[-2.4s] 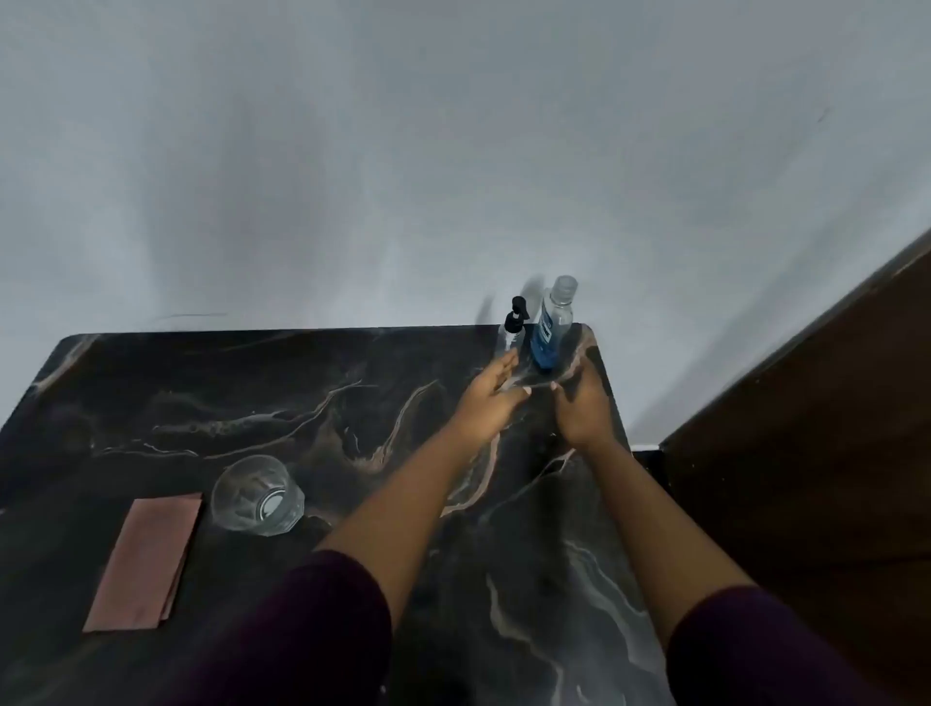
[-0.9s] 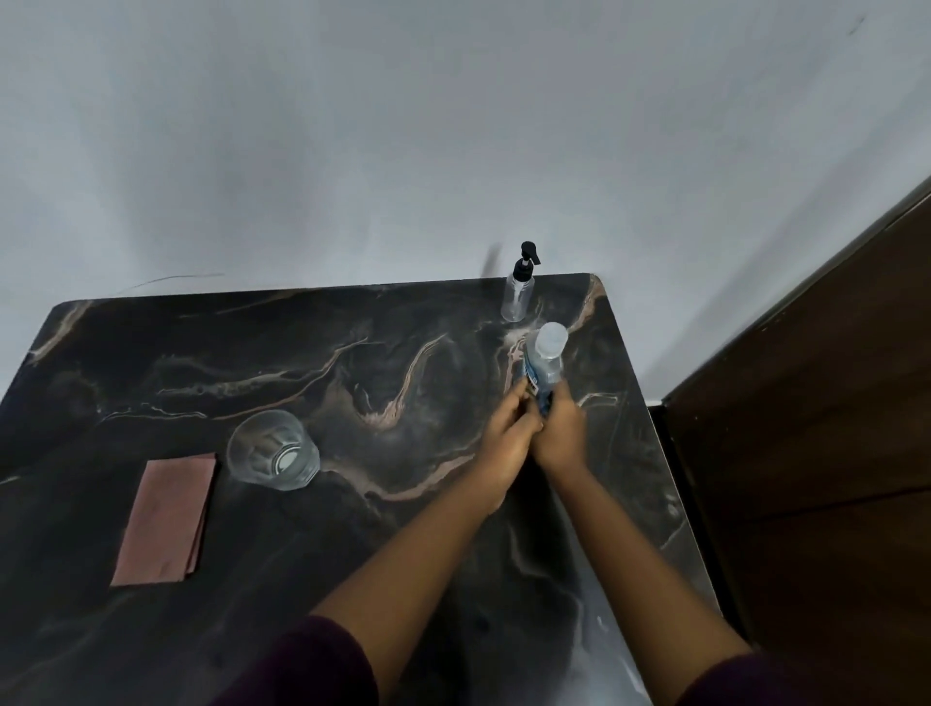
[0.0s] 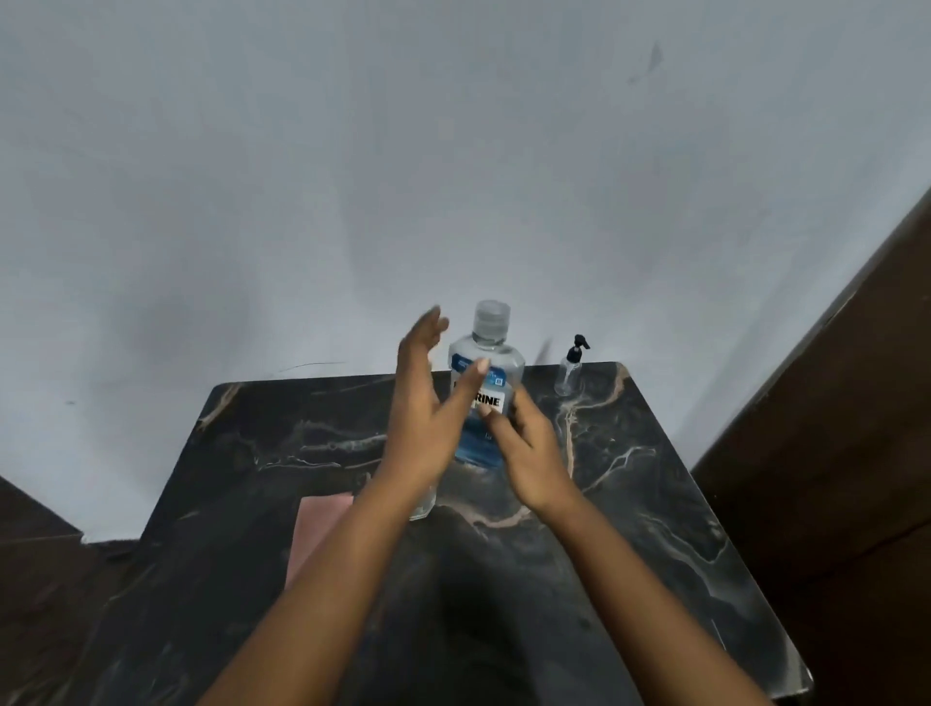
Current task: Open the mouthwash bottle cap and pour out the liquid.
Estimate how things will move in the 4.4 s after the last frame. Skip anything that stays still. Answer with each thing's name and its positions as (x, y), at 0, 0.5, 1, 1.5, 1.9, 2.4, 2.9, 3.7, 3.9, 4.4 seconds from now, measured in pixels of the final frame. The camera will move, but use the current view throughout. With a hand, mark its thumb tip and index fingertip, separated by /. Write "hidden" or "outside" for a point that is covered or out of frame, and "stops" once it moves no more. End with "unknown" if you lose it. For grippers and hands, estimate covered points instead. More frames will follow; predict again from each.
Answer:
Listerine mouthwash bottle: (484, 399) (444, 419) (488, 395) (515, 381) (529, 394) (551, 383) (553, 386) (568, 403) stops
translucent bottle cap: (492, 319) (441, 327) (476, 305) (531, 293) (549, 303) (559, 291) (579, 293) (600, 308) stops
left hand: (484, 362)/(447, 312) (442, 335)/(460, 300) (510, 321)/(479, 277) (540, 293)/(539, 272) (548, 310)/(559, 277) (602, 291)/(552, 270) (582, 305)/(563, 279) (623, 332)/(575, 286) (597, 313)/(576, 291) (608, 323)/(569, 279)
right hand: (483, 407)/(476, 382) (438, 430)/(438, 384) (467, 403)/(477, 366) (503, 391)/(510, 352) (511, 399)/(523, 361) (537, 393)/(544, 358) (539, 394)/(551, 361) (549, 411)/(562, 373) (551, 413)/(565, 371) (550, 409)/(570, 369)

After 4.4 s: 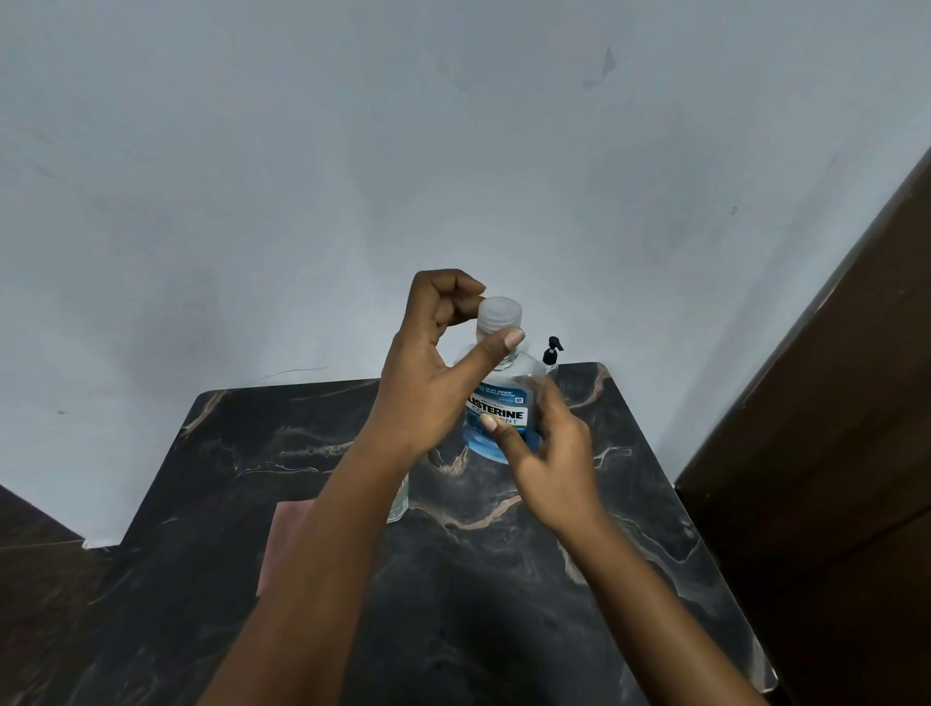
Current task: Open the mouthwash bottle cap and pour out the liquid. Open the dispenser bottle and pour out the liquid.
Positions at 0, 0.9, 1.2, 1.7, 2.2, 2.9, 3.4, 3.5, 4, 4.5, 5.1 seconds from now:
Listerine mouthwash bottle: (500, 408) (510, 413) (514, 422) (521, 465) (538, 515) (538, 522) (532, 531) stops
translucent bottle cap: (499, 317) (491, 305) (459, 333) (471, 491) (493, 551) stops
small clear dispenser bottle: (546, 377) (546, 377) (546, 377) (546, 377) (546, 377) (546, 377) (546, 377) (546, 377) (546, 377) (546, 376) (550, 338)
black pump head with tube: (551, 354) (551, 354) (551, 354) (551, 354) (551, 354) (551, 354) (551, 354) (551, 354) (551, 354) (545, 357) (550, 279)
left hand: (519, 332)/(482, 290) (499, 322)/(468, 295) (479, 350)/(441, 326) (482, 501)/(473, 478) (499, 562)/(498, 542) (505, 566)/(504, 531) (489, 470)/(495, 442) (498, 438)/(501, 417) (541, 390)/(527, 373) (548, 378)/(546, 367) (551, 296)/(560, 271)
right hand: (487, 415)/(500, 375) (497, 422)/(514, 379) (502, 435)/(518, 398) (507, 479)/(525, 465) (524, 524)/(543, 524) (522, 535)/(546, 501) (588, 494)/(595, 461) (584, 461)/(591, 432) (550, 399)/(567, 375) (547, 385)/(543, 365) (542, 333)/(531, 299)

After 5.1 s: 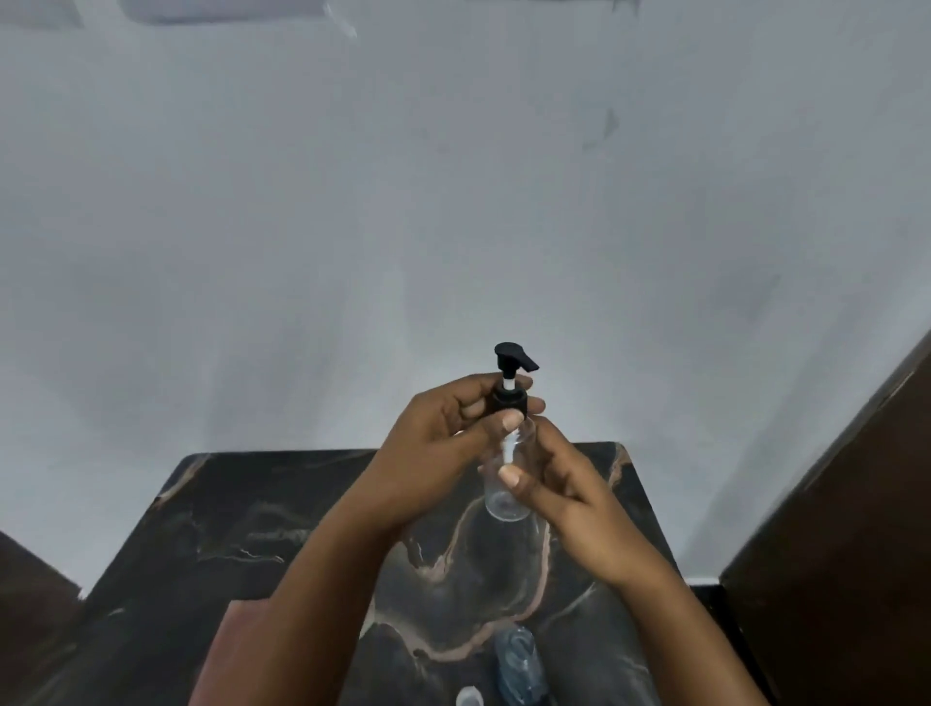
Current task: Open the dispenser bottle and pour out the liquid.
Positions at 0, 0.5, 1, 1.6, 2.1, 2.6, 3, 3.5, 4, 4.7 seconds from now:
small clear dispenser bottle: (509, 469) (431, 477) (412, 512) (399, 521) (379, 526) (378, 534) (390, 530) (409, 538) (413, 541) (447, 525)
black pump head with tube: (508, 396) (393, 396) (394, 424) (389, 443) (358, 446) (352, 461) (371, 453) (366, 409) (353, 404) (319, 404)
left hand: (509, 417)/(526, 382) (453, 405)/(391, 390) (400, 432)/(402, 355) (393, 460)/(387, 385) (376, 458)/(363, 376) (397, 483)/(347, 369) (393, 467)/(350, 369) (387, 436)/(326, 326) (368, 425)/(324, 340) (335, 412)/(298, 366)
right hand: (499, 463)/(492, 412) (392, 484)/(423, 441) (370, 507)/(414, 471) (361, 524)/(405, 477) (345, 525)/(375, 489) (344, 533)/(382, 492) (354, 530)/(400, 489) (376, 547)/(416, 508) (380, 552)/(420, 513) (420, 536)/(454, 501)

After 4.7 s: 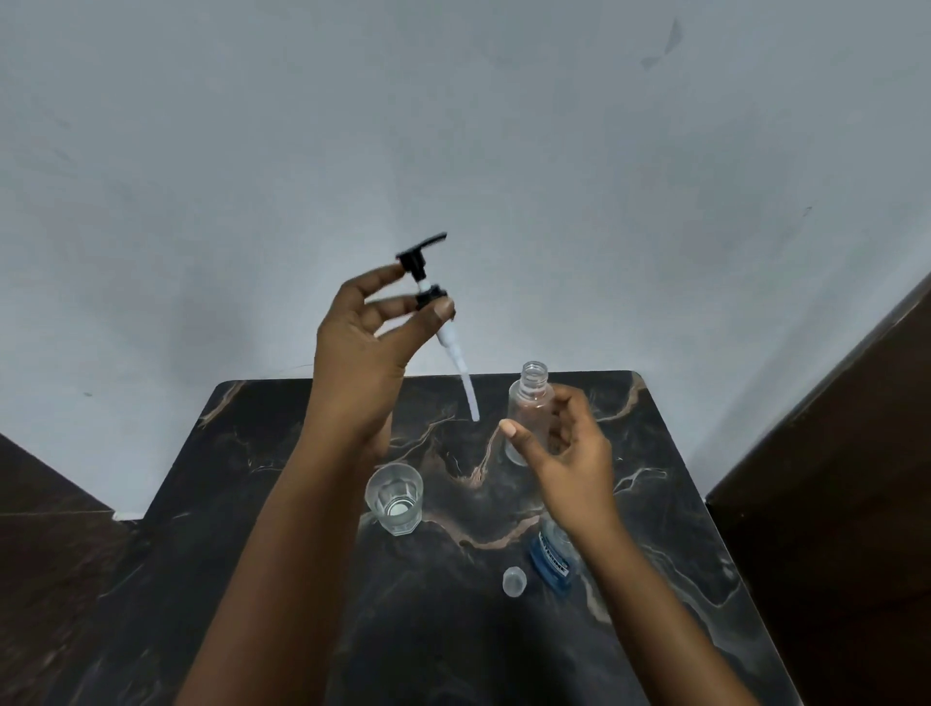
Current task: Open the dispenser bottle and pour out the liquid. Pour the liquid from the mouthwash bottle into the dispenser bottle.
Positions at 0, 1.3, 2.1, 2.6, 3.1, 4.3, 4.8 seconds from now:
Listerine mouthwash bottle: (554, 556) (554, 556) (554, 556) (554, 556) (558, 553) (591, 337) (600, 318)
small clear dispenser bottle: (528, 415) (473, 508) (478, 516) (478, 516) (480, 518) (476, 371) (466, 386)
black pump head with tube: (431, 297) (443, 572) stops
left hand: (449, 303)/(404, 263) (448, 573)/(441, 566) (443, 562)/(443, 529) (475, 549)/(458, 493) (494, 537)/(489, 494) (502, 393)/(465, 338) (494, 409)/(456, 350)
right hand: (504, 424)/(531, 396) (457, 524)/(469, 499) (471, 546)/(500, 486) (550, 629)/(602, 587) (534, 572)/(557, 537) (584, 370)/(594, 312) (621, 351)/(617, 296)

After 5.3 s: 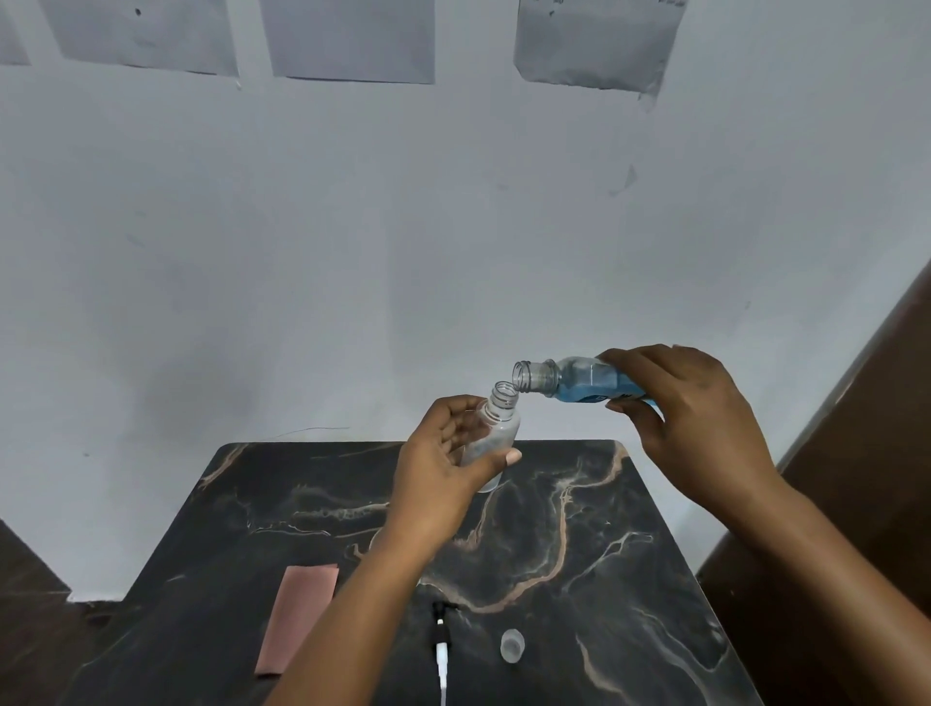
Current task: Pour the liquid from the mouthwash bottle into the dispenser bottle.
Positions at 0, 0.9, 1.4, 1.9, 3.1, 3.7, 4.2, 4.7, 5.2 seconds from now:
left hand: (518, 454)/(487, 406) (524, 452)/(494, 408) (527, 454)/(498, 409) (526, 455)/(497, 410) (523, 457)/(495, 414) (525, 455)/(497, 412) (527, 456)/(498, 410) (527, 460)/(500, 415) (529, 463)/(503, 417)
right hand: (624, 403)/(614, 359) (636, 391)/(620, 350) (641, 391)/(622, 350) (645, 389)/(620, 349) (639, 386)/(614, 348) (645, 378)/(617, 343) (649, 376)/(620, 340) stops

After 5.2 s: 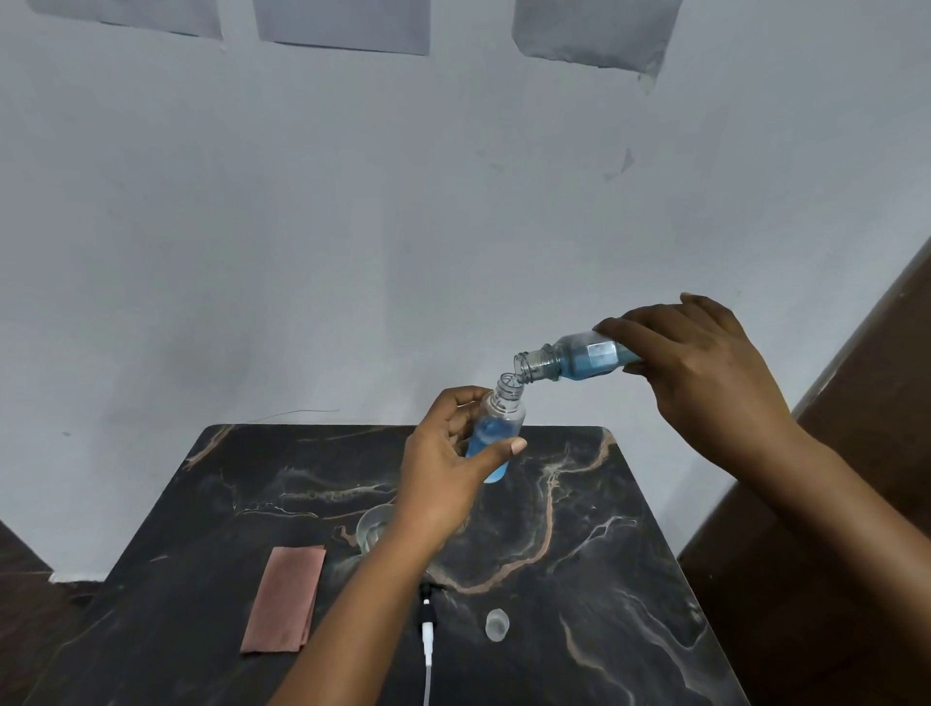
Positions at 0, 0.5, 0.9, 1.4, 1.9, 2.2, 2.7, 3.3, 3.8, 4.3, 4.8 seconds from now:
Listerine mouthwash bottle: (598, 352) (598, 351) (596, 345) (593, 339) (590, 333) (585, 330) (580, 328) (577, 330) (580, 329) (581, 330) (594, 334)
small clear dispenser bottle: (498, 428) (498, 427) (498, 427) (497, 425) (496, 424) (492, 423) (490, 425) (493, 433) (497, 435) (503, 439) (512, 440)
left hand: (519, 444)/(494, 399) (520, 442)/(494, 398) (523, 439)/(495, 394) (521, 439)/(494, 395) (522, 436)/(494, 391) (517, 437)/(488, 393) (516, 440)/(488, 394) (517, 447)/(489, 401) (523, 449)/(492, 402) (529, 453)/(498, 404) (539, 454)/(509, 407)
right hand: (646, 357)/(615, 323) (651, 351)/(617, 321) (654, 343)/(613, 311) (657, 327)/(607, 304) (674, 316)/(606, 294) (669, 306)/(600, 289) (671, 290)/(601, 285) (662, 290)/(596, 290) (662, 284)/(600, 286) (661, 278)/(600, 285) (671, 286)/(611, 293)

